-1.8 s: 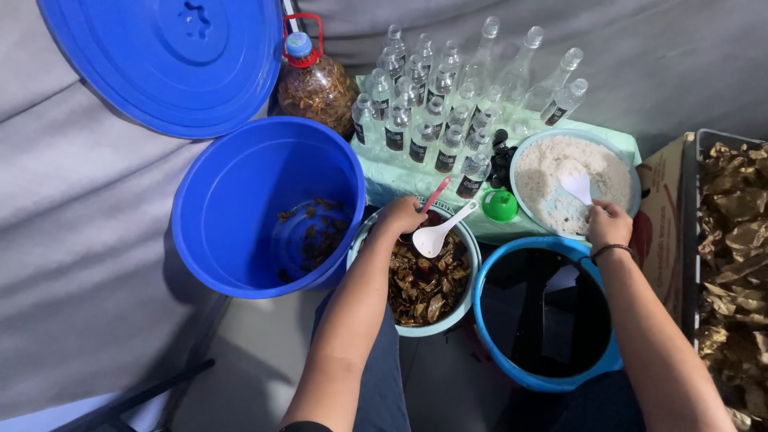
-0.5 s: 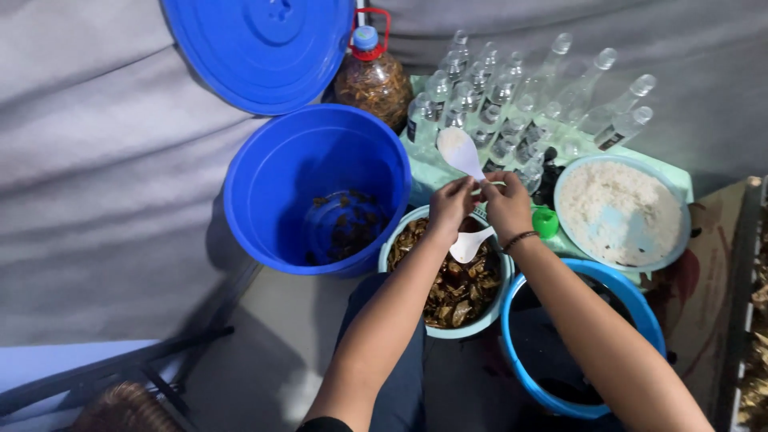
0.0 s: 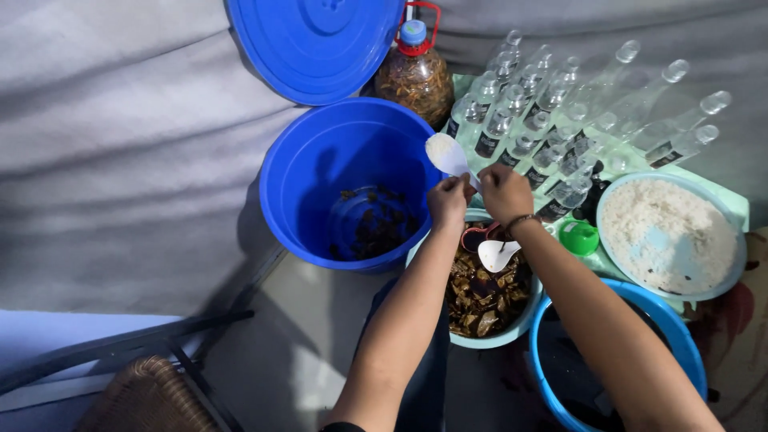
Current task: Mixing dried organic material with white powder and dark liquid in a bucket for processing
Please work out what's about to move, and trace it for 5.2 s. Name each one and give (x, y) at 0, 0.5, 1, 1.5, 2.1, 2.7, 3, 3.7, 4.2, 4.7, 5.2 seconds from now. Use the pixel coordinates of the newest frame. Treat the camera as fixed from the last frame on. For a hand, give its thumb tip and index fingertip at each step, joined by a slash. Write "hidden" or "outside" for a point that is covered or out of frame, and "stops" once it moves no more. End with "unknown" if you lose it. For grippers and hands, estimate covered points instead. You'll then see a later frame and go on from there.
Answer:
white plastic rice paddle: (451, 158) (445, 157) (444, 157) (457, 156) (474, 154) (452, 158) (455, 156) (465, 158) (456, 157) (418, 166) (414, 168)
left hand: (467, 176)/(468, 183) (467, 183)/(474, 188) (474, 189)/(477, 185) (470, 179)/(473, 182) (466, 168)/(464, 175) (474, 171)/(472, 176) (474, 170)/(473, 175) (481, 174)/(485, 182) (472, 180)/(457, 177) (405, 150)/(407, 136) (393, 153)/(392, 155)
right hand: (487, 177)/(482, 180) (444, 151)/(445, 136) (449, 153)/(450, 149) (414, 138)/(416, 137) (343, 133)/(347, 131) (453, 137)/(450, 132) (473, 154)/(477, 155) (494, 182)/(493, 183) (466, 186)/(464, 188) (431, 187)/(426, 196) (433, 187)/(426, 197)

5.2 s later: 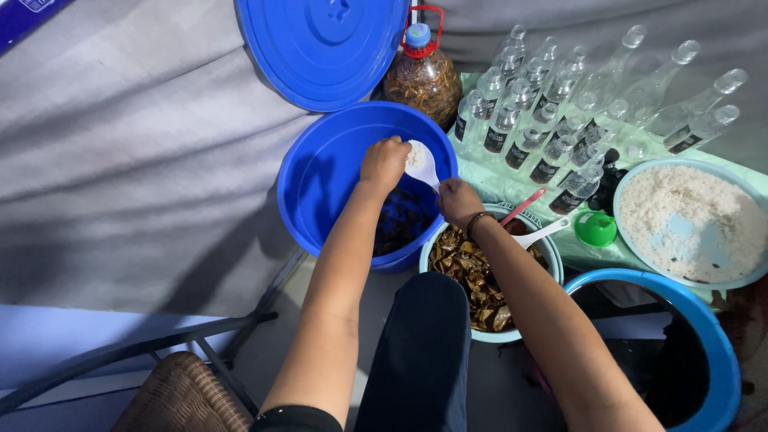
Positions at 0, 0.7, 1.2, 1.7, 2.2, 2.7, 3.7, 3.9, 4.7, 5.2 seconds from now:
white plastic rice paddle: (424, 168) (427, 168) (428, 168) (429, 167) (431, 166) (439, 172) (435, 167) (437, 169) (440, 175) (434, 171)
left hand: (403, 155)/(402, 157) (376, 148)/(385, 149) (411, 155)/(414, 156) (407, 164)/(410, 166) (374, 177)/(380, 175) (429, 168)/(432, 162) (398, 139)/(410, 134) (421, 157)/(427, 150) (429, 166)/(438, 164) (385, 141)/(390, 143)

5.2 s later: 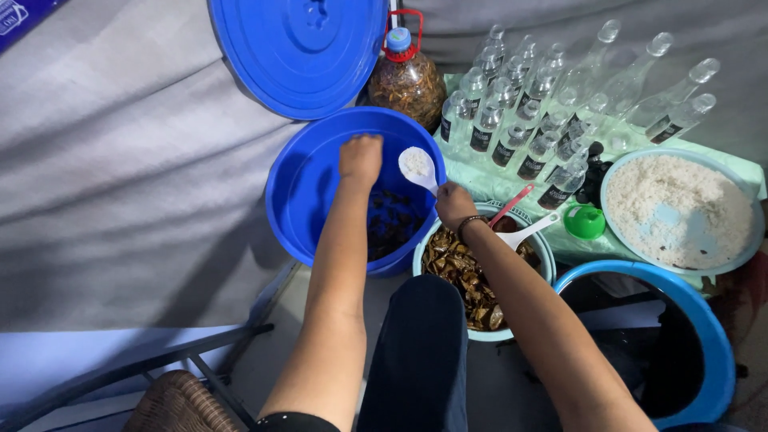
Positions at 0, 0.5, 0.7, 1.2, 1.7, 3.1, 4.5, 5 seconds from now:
white plastic rice paddle: (421, 173) (425, 175) (427, 176) (427, 175) (425, 173) (431, 177) (443, 182) (443, 184)
left hand: (371, 146)/(376, 148) (411, 169)/(414, 163) (415, 174)/(418, 167) (414, 171)/(414, 169) (339, 178)/(340, 184) (415, 185)/(415, 182) (446, 184)/(444, 174) (438, 178)/(439, 179)
right hand: (440, 193)/(436, 196) (442, 194)/(439, 196) (443, 194)/(439, 198) (445, 193)/(440, 198) (446, 193)/(442, 197) (451, 197)/(447, 200) (455, 198)/(452, 201) (456, 199)/(453, 201)

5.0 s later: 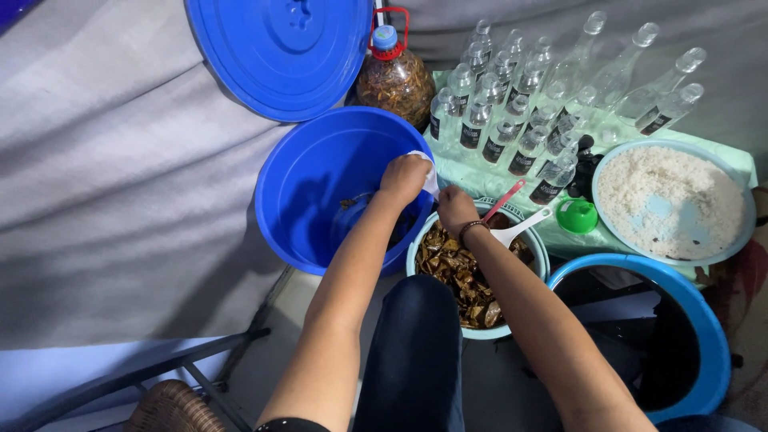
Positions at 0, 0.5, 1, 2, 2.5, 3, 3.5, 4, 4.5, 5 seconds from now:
left hand: (426, 174)/(427, 175) (409, 182)/(412, 176) (339, 184)/(349, 175) (415, 183)/(412, 176) (395, 193)/(396, 194) (361, 166)/(374, 152) (427, 178)/(426, 165) (423, 173)/(426, 174) (364, 214)/(372, 217) (378, 175)/(384, 167)

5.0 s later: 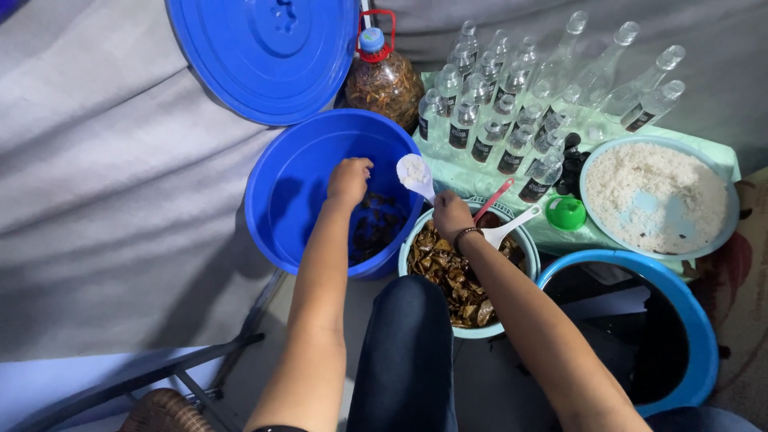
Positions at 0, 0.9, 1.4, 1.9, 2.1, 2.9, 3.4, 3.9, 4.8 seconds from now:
white plastic rice paddle: (419, 179) (423, 178) (423, 180) (422, 180) (422, 181) (440, 184) (573, 196) (691, 239) (689, 234)
left hand: (366, 177)/(372, 169) (396, 167)/(391, 165) (408, 182)/(407, 175) (374, 197)/(382, 206) (335, 218)/(336, 216) (353, 191)/(355, 186) (362, 180)/(364, 173) (417, 168)/(419, 145) (468, 237)/(481, 226)
right hand: (438, 200)/(435, 204) (441, 199)/(439, 201) (441, 199)/(438, 201) (441, 201)/(439, 204) (442, 201)/(439, 205) (458, 206)/(455, 206) (601, 225)/(594, 225) (703, 259)/(685, 266) (733, 253)/(744, 250)

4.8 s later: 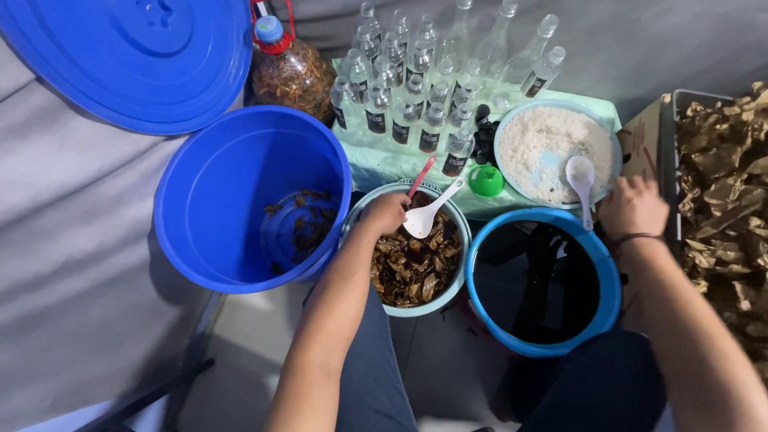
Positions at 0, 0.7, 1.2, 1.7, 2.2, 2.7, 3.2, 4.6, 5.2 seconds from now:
left hand: (398, 217)/(409, 203) (404, 227)/(403, 208) (404, 227)/(402, 211) (403, 230)/(404, 212) (398, 233)/(399, 213) (402, 231)/(401, 212) (407, 228)/(404, 210) (469, 205)/(475, 180) (477, 190)/(476, 176)
right hand: (613, 191)/(621, 188) (733, 197)/(731, 178) unknown

